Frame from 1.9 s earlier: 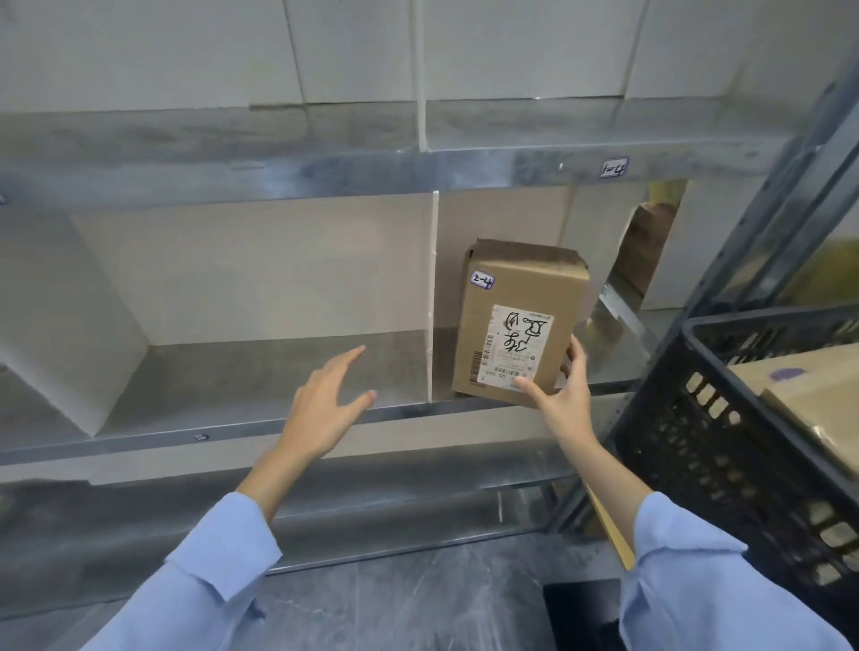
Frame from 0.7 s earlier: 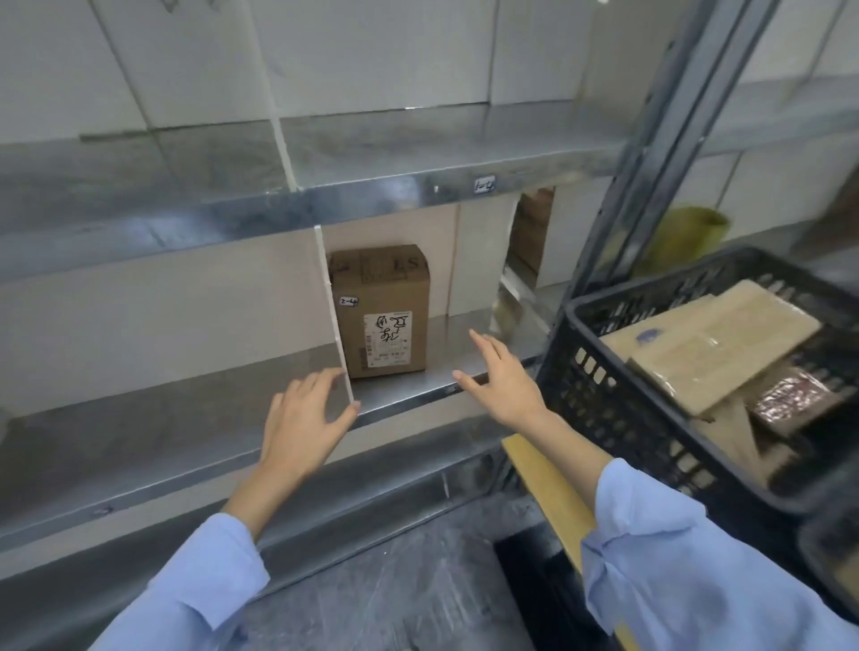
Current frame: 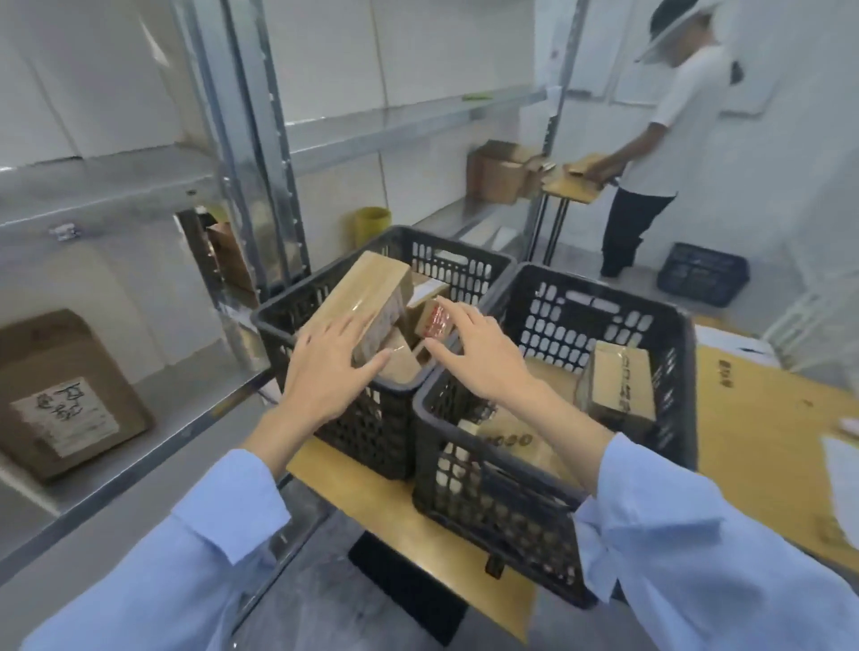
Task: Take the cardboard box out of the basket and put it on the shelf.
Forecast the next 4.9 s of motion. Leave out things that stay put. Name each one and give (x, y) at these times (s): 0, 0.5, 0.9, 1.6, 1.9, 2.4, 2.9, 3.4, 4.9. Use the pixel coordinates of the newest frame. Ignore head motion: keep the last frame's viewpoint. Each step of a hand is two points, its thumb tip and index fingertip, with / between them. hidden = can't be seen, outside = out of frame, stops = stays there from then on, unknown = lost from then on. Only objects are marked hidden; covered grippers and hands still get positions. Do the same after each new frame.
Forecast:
cardboard box with shipping label and round icons, marked 1-2: (517, 443) (517, 443) (517, 443) (528, 446) (528, 431) (529, 385) (499, 347) (471, 376) (11, 399)
left hand: (391, 343)/(373, 305) (528, 394)/(534, 349) (519, 429)/(520, 391) (520, 443)/(519, 424) (511, 422)/(511, 401) (503, 379)/(508, 337) (458, 368)/(452, 322) (441, 410)/(422, 377) (41, 562)/outside
right hand: (427, 335)/(441, 294) (559, 402)/(576, 369) (547, 424)/(564, 397) (551, 436)/(572, 399) (562, 428)/(583, 394) (569, 409)/(592, 365) (537, 378)/(558, 322) (513, 426)/(530, 355) (111, 475)/(151, 339)

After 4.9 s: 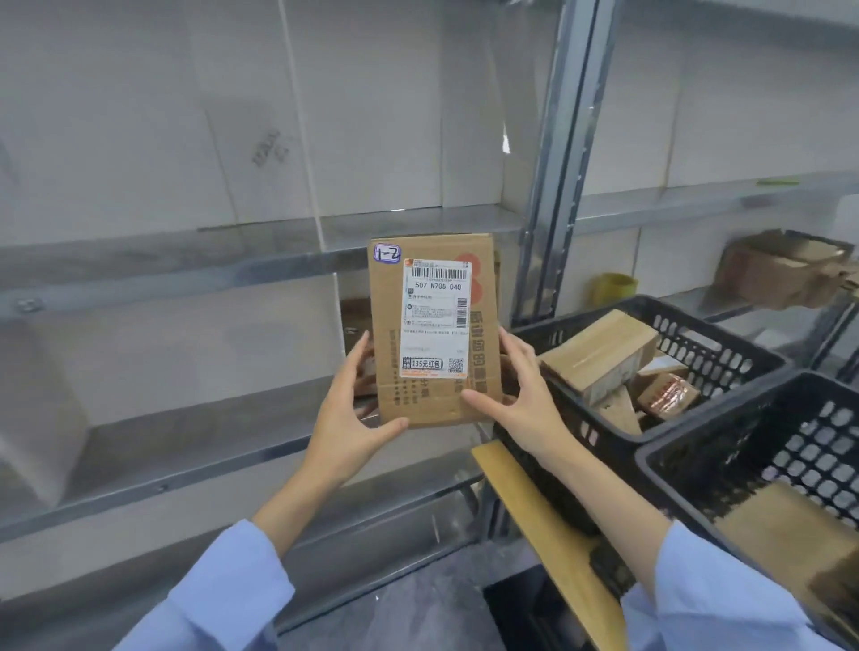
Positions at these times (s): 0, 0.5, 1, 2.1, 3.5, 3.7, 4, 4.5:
cardboard box with shipping label and round icons, marked 1-2: (434, 330) (99, 391) outside outside hidden hidden hidden hidden
left hand: (411, 422)/(372, 334) (75, 518)/outside outside outside outside outside/(87, 323) (314, 458)/(378, 375) (702, 545)/(741, 465)
right hand: (461, 389)/(492, 323) (147, 472)/(195, 366) outside outside outside (98, 409)/(167, 347) (430, 500)/(514, 443) outside

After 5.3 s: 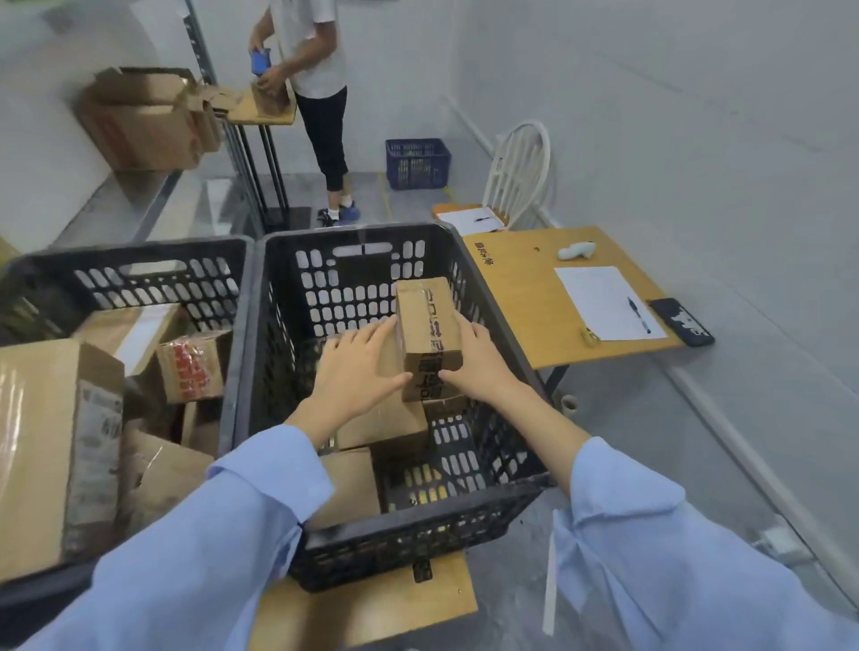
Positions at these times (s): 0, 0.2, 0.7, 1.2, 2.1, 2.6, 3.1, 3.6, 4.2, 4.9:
small cardboard box with black-printed tape, marked 2-2: (428, 336) (425, 330) (426, 321) (411, 302) (420, 397) (300, 610) outside hidden hidden hidden
left hand: (413, 365)/(391, 309) (415, 363)/(395, 309) (429, 361)/(403, 302) (419, 349)/(380, 281) (378, 435)/(313, 339) (198, 606)/outside unknown
right hand: (436, 373)/(453, 309) (432, 371)/(448, 304) (428, 368)/(447, 306) (422, 353)/(437, 286) (445, 389)/(417, 314) (371, 479)/(338, 369) outside/(43, 603) unknown

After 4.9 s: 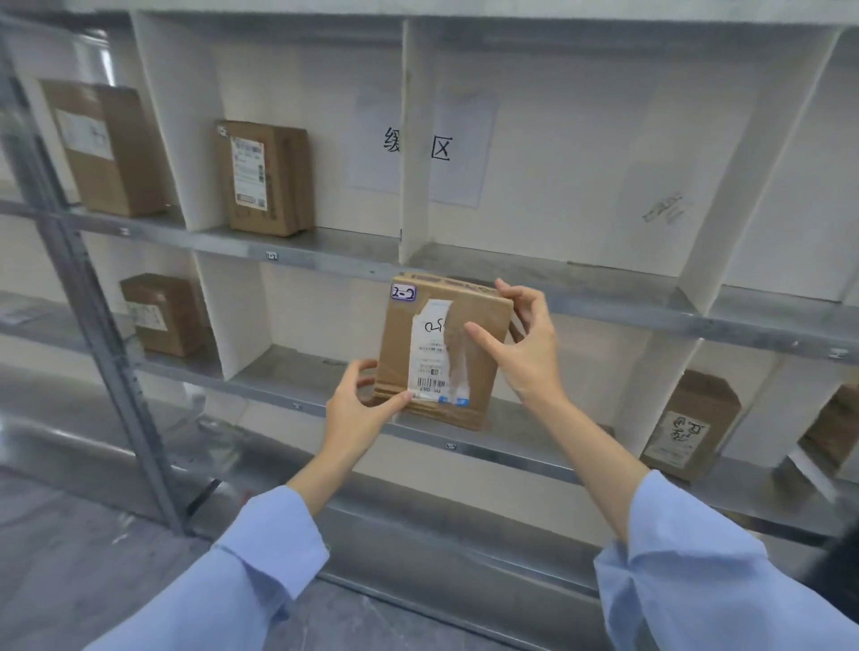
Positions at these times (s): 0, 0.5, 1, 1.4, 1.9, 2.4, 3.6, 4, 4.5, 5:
small cardboard box with black-printed tape, marked 2-2: (442, 350) (416, 340) (327, 337) (255, 310) (240, 303) (244, 311) (306, 343) hidden hidden hidden
left hand: (413, 391)/(384, 362) (380, 388)/(352, 363) (301, 396)/(276, 367) (241, 371)/(230, 344) (210, 365)/(209, 349) (215, 375)/(214, 358) (475, 448)/(477, 413) outside outside outside
right hand: (467, 330)/(499, 300) (438, 337)/(463, 273) (342, 358)/(365, 304) (287, 347)/(316, 307) (283, 351)/(307, 320) (278, 352)/(303, 332) (509, 447)/(536, 412) outside outside outside

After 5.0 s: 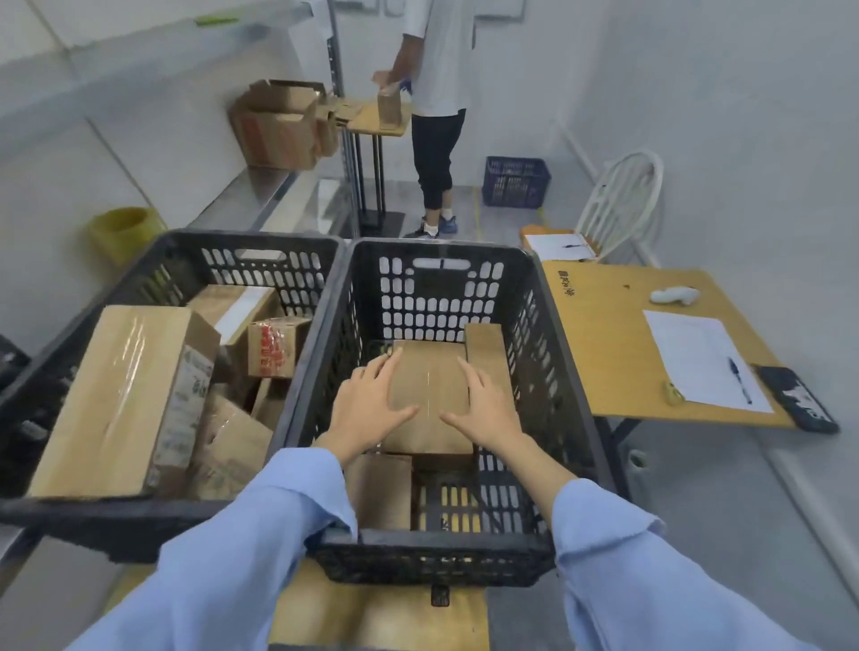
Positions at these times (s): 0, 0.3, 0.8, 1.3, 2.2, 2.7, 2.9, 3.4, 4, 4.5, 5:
taped cardboard box with red sticker, marked 1-4: (428, 397) (428, 397) (428, 394) (428, 395) (431, 364) (424, 327) (405, 320) (260, 432) hidden hidden hidden
left hand: (419, 402)/(395, 344) (422, 422)/(390, 365) (418, 458)/(388, 394) (419, 460)/(387, 396) (418, 423)/(384, 364) (420, 403)/(368, 343) (403, 404)/(332, 329) (259, 563)/(111, 503) unknown
right hand: (437, 411)/(460, 356) (435, 437)/(462, 376) (446, 451)/(471, 397) (449, 453)/(471, 404) (447, 427)/(478, 382) (447, 387)/(479, 330) (439, 378)/(471, 321) (329, 447)/(350, 358) unknown

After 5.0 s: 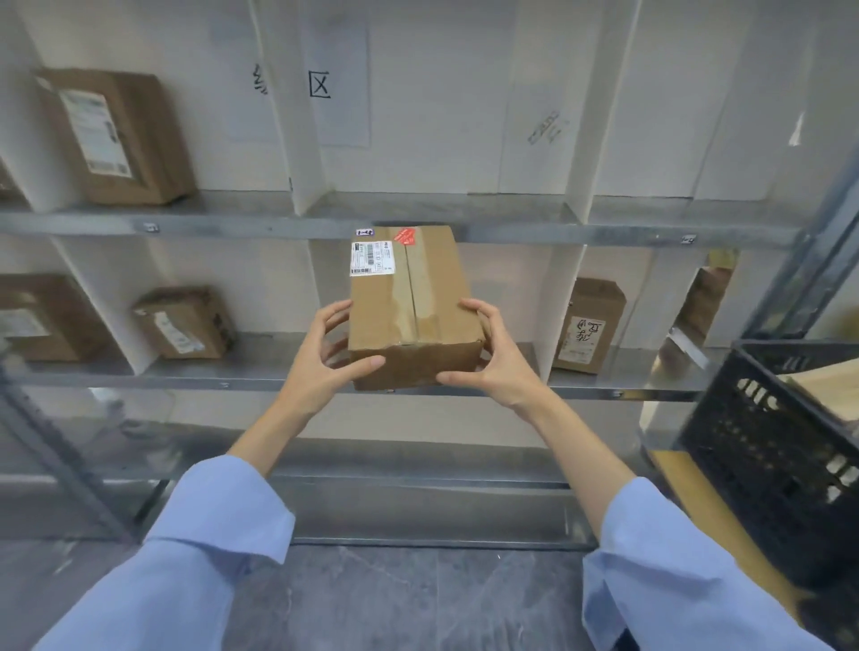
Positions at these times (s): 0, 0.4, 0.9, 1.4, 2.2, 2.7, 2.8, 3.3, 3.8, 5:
taped cardboard box with red sticker, marked 1-4: (412, 306) (322, 301) (273, 296) (366, 297) (497, 271) (665, 177) (699, 146) (730, 101) (653, 128) (702, 183)
left hand: (389, 360)/(357, 303) (306, 373)/(277, 313) (272, 391)/(237, 318) (346, 374)/(323, 299) (461, 342)/(449, 270) (591, 256)/(595, 184) (615, 232)/(614, 162) (606, 174)/(603, 141) (571, 199)/(551, 170) outside
right hand: (436, 378)/(457, 305) (366, 358)/(399, 303) (331, 360)/(370, 299) (401, 352)/(450, 298) (516, 333)/(583, 288) (663, 249)/(729, 214) (688, 219)/(756, 182) (706, 171)/(759, 136) (646, 177)/(682, 143) outside

